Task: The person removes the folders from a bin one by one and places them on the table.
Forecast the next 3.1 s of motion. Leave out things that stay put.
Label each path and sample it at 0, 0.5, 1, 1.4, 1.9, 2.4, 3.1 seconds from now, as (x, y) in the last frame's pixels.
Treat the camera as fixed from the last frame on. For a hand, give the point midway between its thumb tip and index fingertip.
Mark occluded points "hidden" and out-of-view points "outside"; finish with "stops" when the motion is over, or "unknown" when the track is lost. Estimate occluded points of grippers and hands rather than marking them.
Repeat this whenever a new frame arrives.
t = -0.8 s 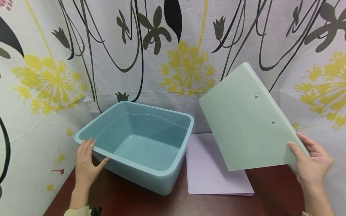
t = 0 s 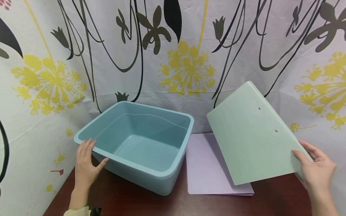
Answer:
light green folder: (255, 137) (255, 144) (258, 149) (259, 153) (259, 157) (258, 158) hidden
right hand: (300, 144) (300, 148) (301, 152) (301, 157) (301, 162) (303, 166) unknown

